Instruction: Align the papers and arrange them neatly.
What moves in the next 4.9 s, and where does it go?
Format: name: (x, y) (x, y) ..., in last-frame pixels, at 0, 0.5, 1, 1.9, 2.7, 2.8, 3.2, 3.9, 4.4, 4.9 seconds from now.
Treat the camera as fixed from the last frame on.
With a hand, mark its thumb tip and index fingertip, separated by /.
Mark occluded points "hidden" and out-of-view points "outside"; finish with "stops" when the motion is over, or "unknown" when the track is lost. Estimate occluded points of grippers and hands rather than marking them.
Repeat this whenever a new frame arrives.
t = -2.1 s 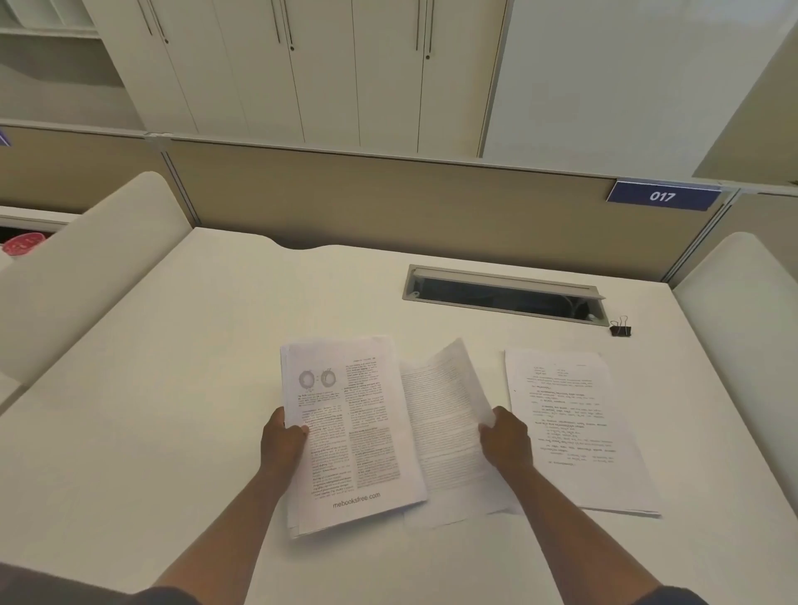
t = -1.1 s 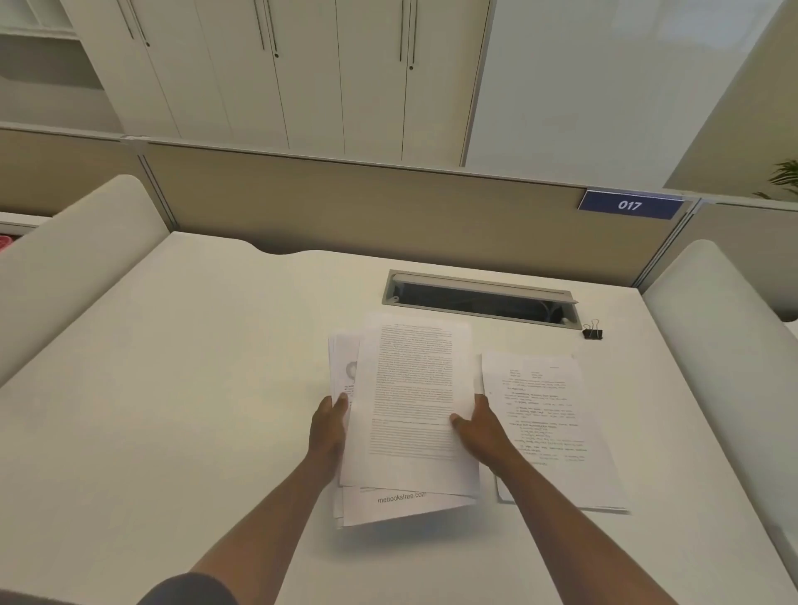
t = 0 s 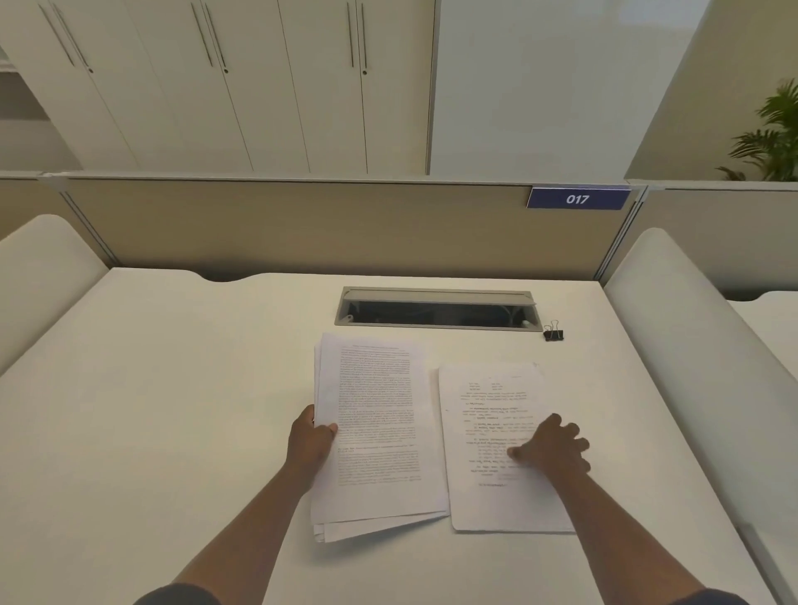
stack of printed papers: (378, 434) (367, 440) (360, 444) (396, 445) (412, 393) (413, 405) (406, 416) (410, 412) (386, 376) (408, 417)
single sheet of dense text: (378, 425) (368, 433) (361, 437) hidden hidden hidden hidden hidden hidden hidden
thin set of pages with bold headings: (501, 443) (497, 446) (493, 442) (423, 438) hidden hidden hidden hidden hidden hidden
left hand: (332, 428)/(335, 411) (322, 432)/(324, 417) (313, 437)/(316, 420) (336, 430)/(346, 415) (358, 398)/(358, 389) (365, 398)/(357, 391) (357, 362)/(337, 322) (368, 395)/(369, 387) (354, 396)/(349, 385) (349, 435)/(348, 413)
right hand: (507, 452)/(551, 433) (498, 455)/(554, 443) (531, 430)/(538, 414) (471, 427)/(471, 415) (468, 407)/(469, 402) (468, 407)/(470, 403) (470, 373)/(485, 333) (463, 403)/(459, 389) (452, 430)/(494, 416) (467, 431)/(478, 409)

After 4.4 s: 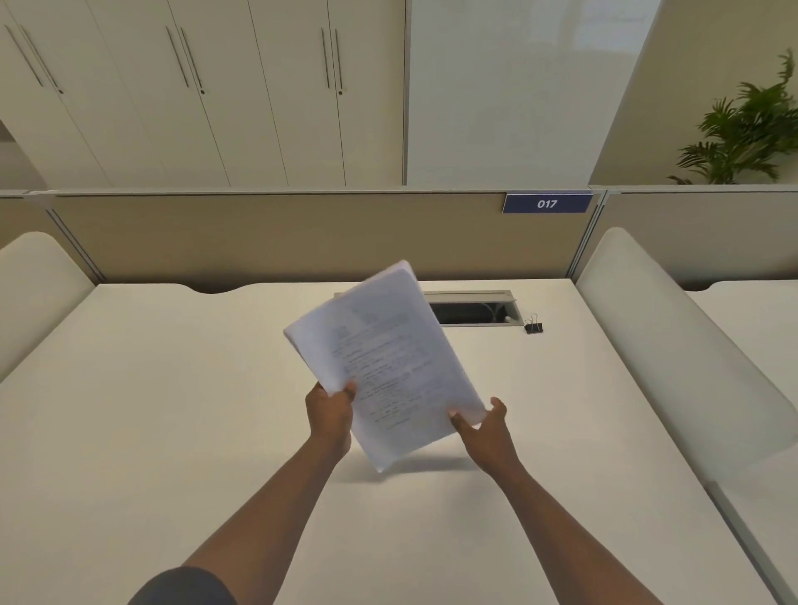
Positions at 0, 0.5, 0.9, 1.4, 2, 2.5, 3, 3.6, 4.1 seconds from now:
stack of printed papers: (387, 367) (409, 404) (417, 414) (419, 399) (419, 400) (420, 400) (411, 413) (430, 417) (436, 422)
left hand: (358, 386)/(353, 376) (354, 425)/(352, 405) (340, 418)/(343, 414) (347, 400)/(331, 372) (335, 386)/(330, 367) (347, 413)/(351, 413) (376, 351)/(377, 367) (393, 371)/(373, 360) (389, 374)/(397, 373)
right hand: (450, 412)/(486, 399) (464, 412)/(471, 393) (480, 404)/(481, 389) (488, 394)/(508, 368) (491, 390)/(507, 364) (482, 410)/(478, 399) (453, 379)/(469, 354) (469, 387)/(468, 378) (476, 385)/(478, 377)

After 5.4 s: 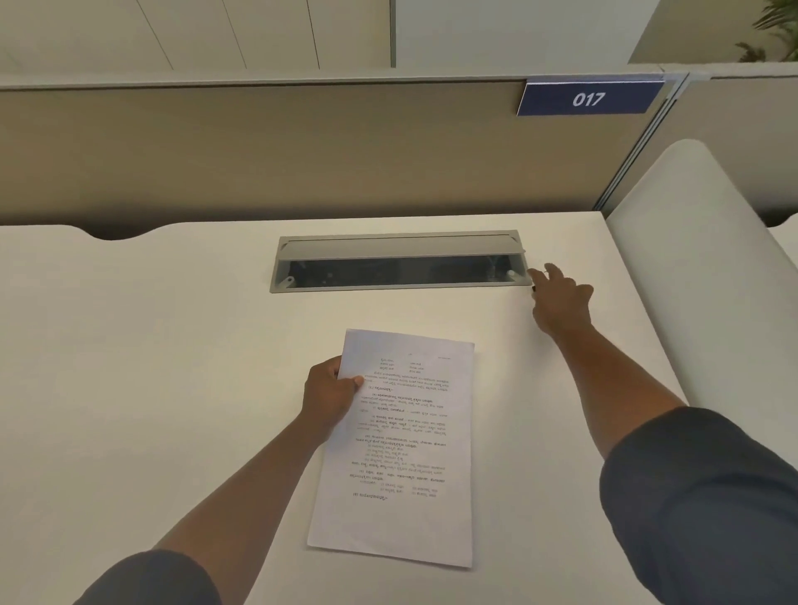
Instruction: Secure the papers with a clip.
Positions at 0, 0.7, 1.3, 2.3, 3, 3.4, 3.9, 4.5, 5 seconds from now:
stack of printed papers: (400, 439) (400, 443) (393, 473) (384, 476) (387, 476) (387, 477) (388, 480) (382, 485) (378, 480)
black binder clip: hidden (507, 307) (406, 377) (380, 386) (426, 372) (394, 345) (366, 353) (362, 359) (335, 354)
left hand: (357, 378)/(364, 368) (356, 386)/(360, 381) (351, 406)/(353, 407) (343, 407)/(349, 406) (350, 404)/(356, 404) (349, 405)/(351, 408) (355, 404)/(358, 406) (350, 408)/(354, 411) (329, 402)/(341, 400)
right hand: (547, 297)/(538, 270) (517, 297)/(515, 297) (413, 358)/(420, 369) (395, 385)/(397, 371) (434, 391)/(427, 380) (410, 325)/(405, 320) (378, 332)/(378, 337) (366, 348)/(368, 333) (417, 326)/(436, 311)

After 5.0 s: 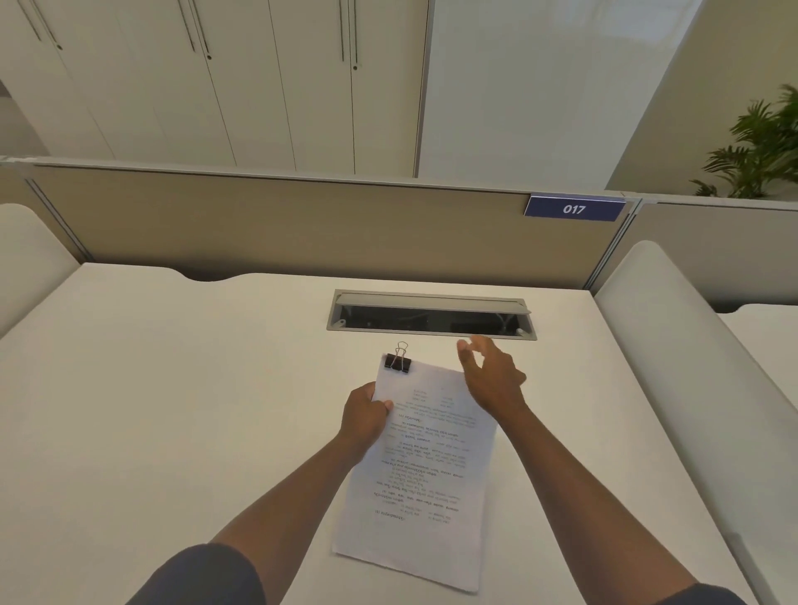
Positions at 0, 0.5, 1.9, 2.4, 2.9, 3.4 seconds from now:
stack of printed papers: (423, 467) (420, 437) (415, 441) (403, 437) (293, 394) (278, 325)
black binder clip: (398, 362) (369, 343) (365, 340) (363, 344) (250, 323) (249, 268)
left hand: (387, 402)/(396, 400) (364, 389)/(378, 383) (352, 441)/(362, 437) (344, 464)/(357, 458) (234, 428)/(248, 422) (227, 341)/(228, 340)
right hand: (460, 343)/(470, 338) (472, 391)/(471, 386) (473, 439)/(472, 425) (458, 431)/(458, 422) (358, 418)/(354, 422) (326, 353)/(328, 353)

